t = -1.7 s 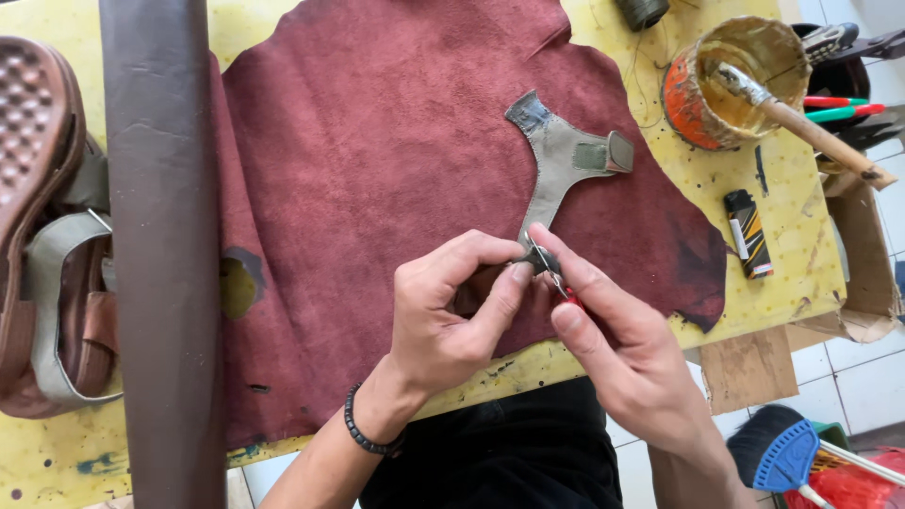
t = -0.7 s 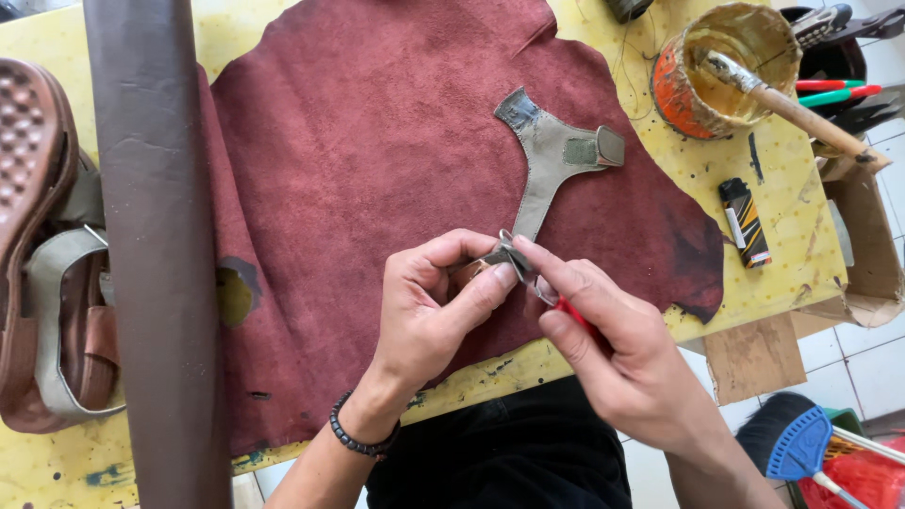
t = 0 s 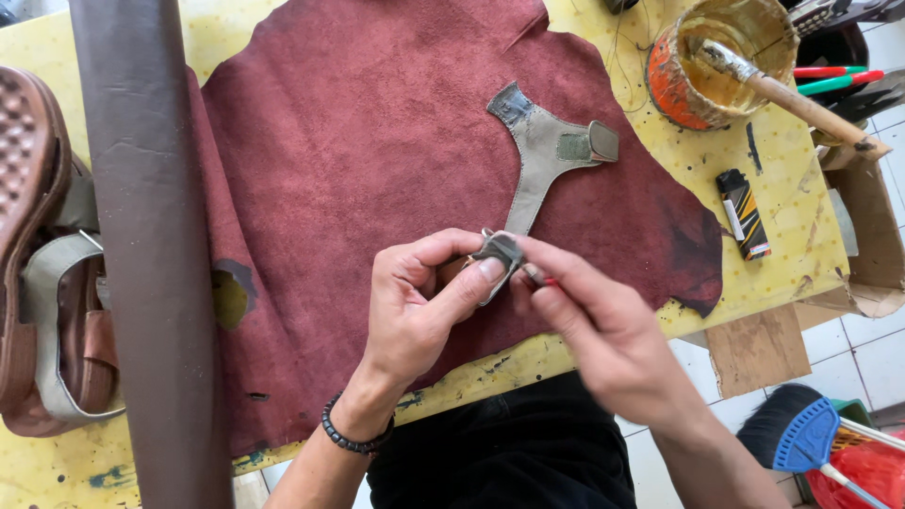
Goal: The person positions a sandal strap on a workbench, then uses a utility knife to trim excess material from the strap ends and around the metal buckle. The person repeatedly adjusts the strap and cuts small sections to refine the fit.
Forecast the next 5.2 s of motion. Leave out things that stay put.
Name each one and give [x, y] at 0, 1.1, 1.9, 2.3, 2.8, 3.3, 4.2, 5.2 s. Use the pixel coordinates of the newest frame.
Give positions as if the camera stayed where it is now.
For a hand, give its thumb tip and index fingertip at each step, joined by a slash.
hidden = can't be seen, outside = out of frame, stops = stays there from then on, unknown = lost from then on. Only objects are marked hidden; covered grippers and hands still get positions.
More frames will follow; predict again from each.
gray-green leather sandal strap: [523, 206] [513, 208] [510, 208] [513, 207] [525, 171] [541, 176] [526, 202] [502, 213]
red utility knife: [550, 284] [550, 287] [563, 303] [561, 310] [632, 270] [625, 284] [862, 230] [625, 300]
small metal buckle ring: [488, 240] [498, 245] [504, 245] [499, 253] [579, 247] [562, 257] [807, 215] [763, 194]
left hand: [499, 267]/[505, 259] [505, 267]/[500, 254] [494, 267]/[503, 264] [497, 264]/[497, 268] [560, 257]/[554, 272] [551, 237]/[558, 243] [519, 160]/[529, 177] [505, 235]/[544, 192]
right hand: [537, 298]/[507, 241] [529, 302]/[514, 238] [557, 288]/[527, 234] [550, 281]/[508, 236] [587, 227]/[573, 217] [583, 247]/[569, 245] [813, 204]/[802, 216] [561, 274]/[559, 253]

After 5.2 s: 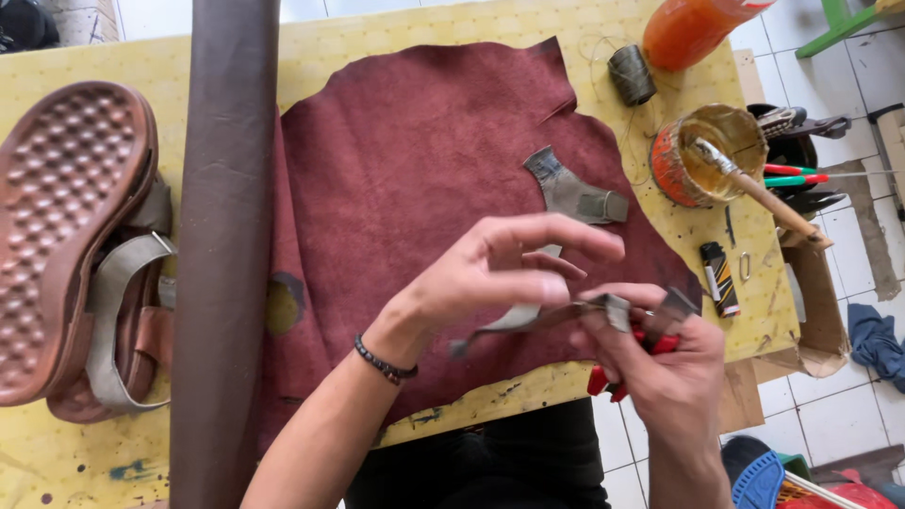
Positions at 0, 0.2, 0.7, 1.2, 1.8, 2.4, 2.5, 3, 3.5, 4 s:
gray-green leather sandal strap: [544, 262] [538, 279] [504, 274] [475, 258] [468, 249] [476, 264] [484, 273] [489, 274] [522, 272] [488, 271]
red utility knife: [643, 344] [670, 395] [699, 393] [674, 311] [671, 275] [656, 272] [615, 262] [634, 252] [592, 339] [640, 310]
left hand: [568, 285]/[599, 254] [561, 256]/[513, 266] [543, 210]/[498, 208] [480, 227]/[421, 269] [441, 196]/[423, 168] [470, 206]/[481, 186] [478, 214]/[490, 191] [495, 223]/[509, 209] [504, 211]/[513, 205] [509, 223]/[511, 216]
right hand: [592, 318]/[590, 300] [641, 370]/[626, 348] [635, 369]/[633, 339] [625, 307]/[623, 290] [636, 269]/[636, 252] [592, 256]/[604, 222] [542, 257]/[564, 201] [569, 222]/[583, 213] [544, 285]/[528, 283] [585, 273]/[599, 264]

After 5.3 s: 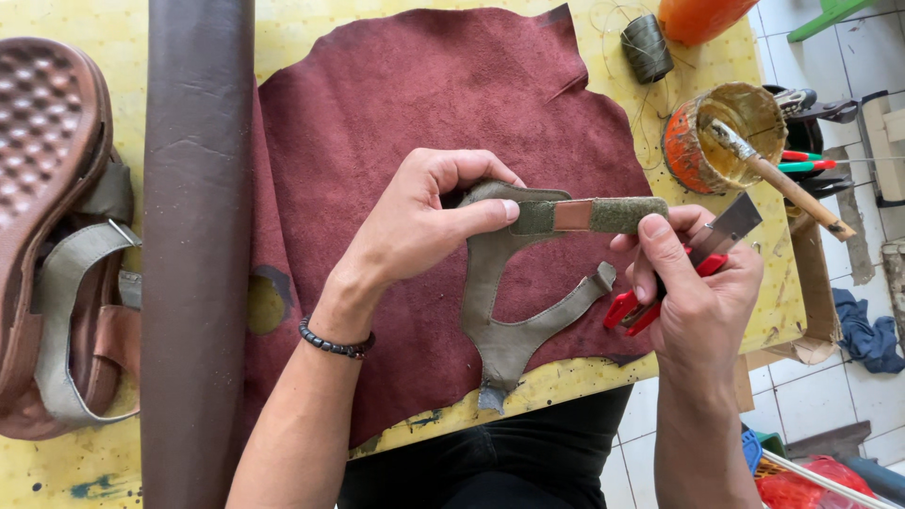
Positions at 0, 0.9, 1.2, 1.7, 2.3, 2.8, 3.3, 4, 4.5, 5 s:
gray-green leather sandal strap: [482, 276] [469, 283] [467, 289] [470, 287] [469, 282] [459, 279] [456, 288] [453, 283] [453, 283] [496, 276]
red utility knife: [683, 266] [639, 256] [543, 300] [593, 238] [593, 233] [596, 229] [591, 230] [598, 236] [599, 233] [629, 218]
left hand: [516, 208]/[525, 207] [527, 184]/[522, 196] [552, 207]/[516, 241] [520, 220]/[517, 225] [509, 213]/[503, 218] [504, 229]/[513, 218] [486, 226]/[512, 193] [496, 226]/[504, 189] [487, 219]/[501, 186] [507, 221]/[487, 198]
right hand: [652, 219]/[645, 234] [603, 215]/[602, 213] [526, 275]/[513, 253] [542, 222]/[538, 221] [541, 207]/[541, 221] [551, 197]/[557, 195] [527, 213]/[551, 209] [545, 213]/[549, 202] [548, 203]/[557, 200] [575, 182]/[601, 188]

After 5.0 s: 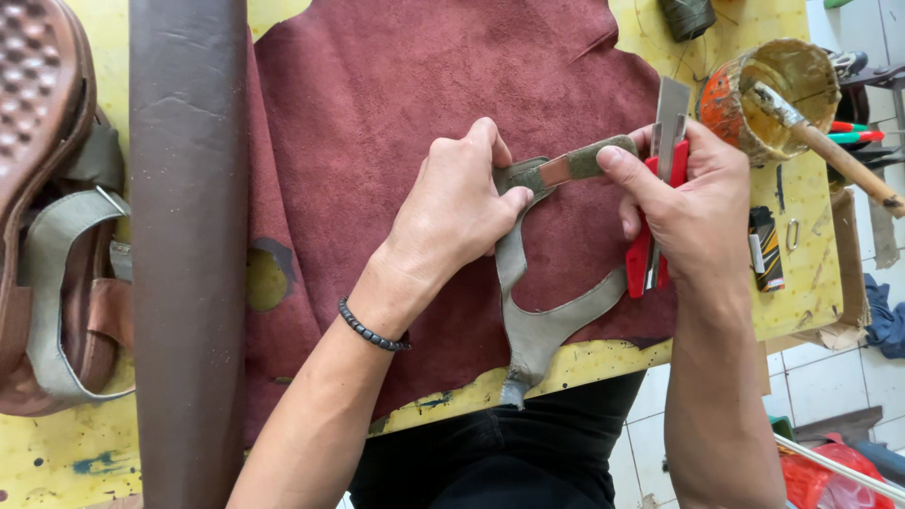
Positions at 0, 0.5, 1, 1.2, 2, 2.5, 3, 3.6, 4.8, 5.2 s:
gray-green leather sandal strap: [511, 254] [505, 259] [503, 261] [502, 264] [505, 264] [505, 262] [504, 259] [501, 262] [494, 271] [529, 258]
red utility knife: [660, 191] [612, 234] [619, 223] [597, 227] [572, 229] [574, 227] [578, 231] [590, 244] [627, 185] [665, 183]
left hand: [523, 194]/[502, 170] [501, 179]/[517, 187] [535, 193]/[530, 204] [529, 195]/[527, 207] [524, 192]/[535, 203] [532, 192]/[537, 204] [530, 173]/[531, 212] [528, 172]/[533, 202] [531, 197]/[568, 152] [549, 192]/[544, 186]
right hand: [601, 151]/[630, 157] [544, 228]/[560, 204] [572, 228]/[587, 190] [579, 233]/[565, 202] [559, 231]/[552, 205] [559, 227]/[550, 216] [561, 227]/[551, 214] [566, 225]/[554, 219] [581, 170]/[610, 118] [591, 173]/[648, 129]

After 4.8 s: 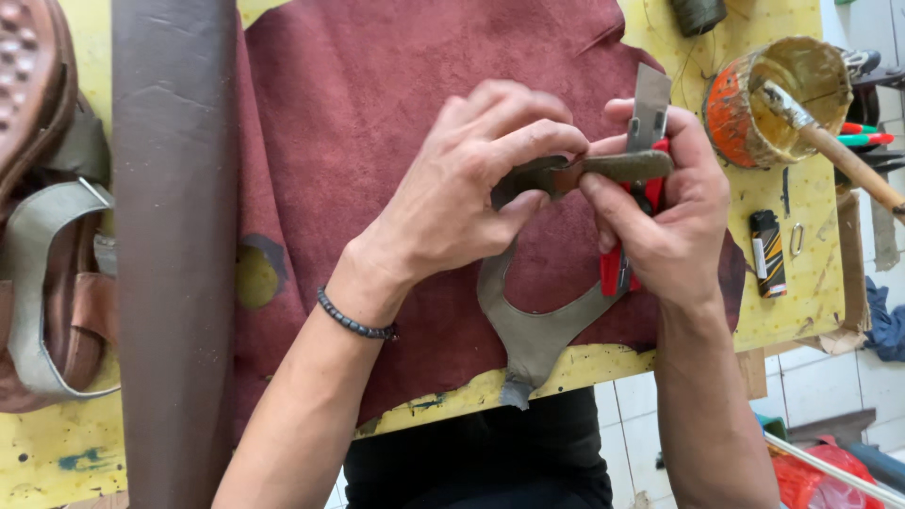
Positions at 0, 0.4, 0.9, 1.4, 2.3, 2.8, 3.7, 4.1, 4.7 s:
gray-green leather sandal strap: [495, 271] [532, 259] [567, 230] [565, 233] [553, 241] [541, 246] [489, 221] [496, 231] [498, 228]
red utility knife: [636, 187] [675, 186] [672, 189] [673, 229] [705, 224] [710, 200] [694, 285] stops
left hand: [536, 196]/[576, 151] [555, 192]/[550, 185] [550, 165]/[538, 164] [559, 161]/[557, 165] [568, 174]/[592, 124] [556, 171]/[587, 143] [478, 112]/[484, 61] [499, 126]/[441, 115] [497, 158]/[484, 114]
right hand: [589, 170]/[620, 116] [599, 173]/[660, 129] [579, 187]/[652, 139] [577, 225]/[642, 186] [618, 208]/[700, 181] [650, 166]/[709, 142] [640, 281]/[654, 231] [643, 281]/[660, 252] [645, 278]/[660, 253]

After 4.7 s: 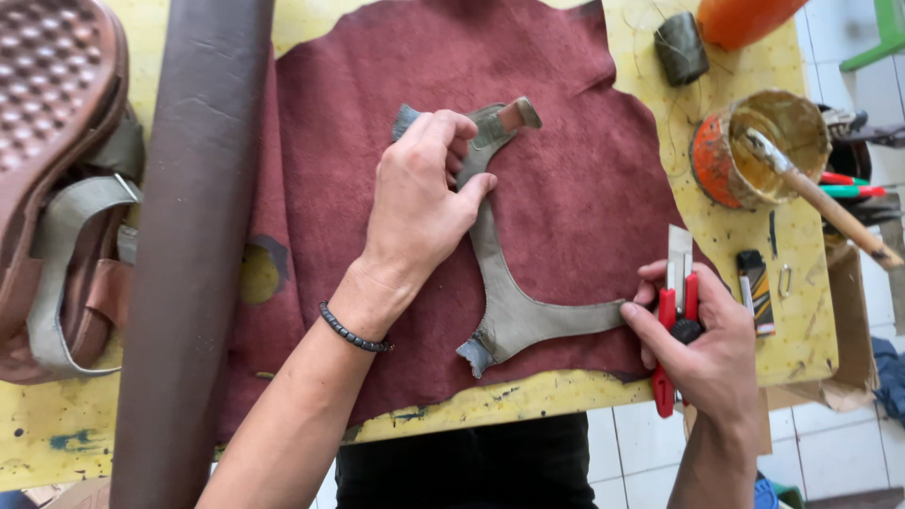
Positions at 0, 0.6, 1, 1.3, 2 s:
gray-green leather sandal strap: [488, 247] [485, 222] [486, 225] stops
left hand: [489, 182]/[478, 141] [468, 154]/[455, 104] stops

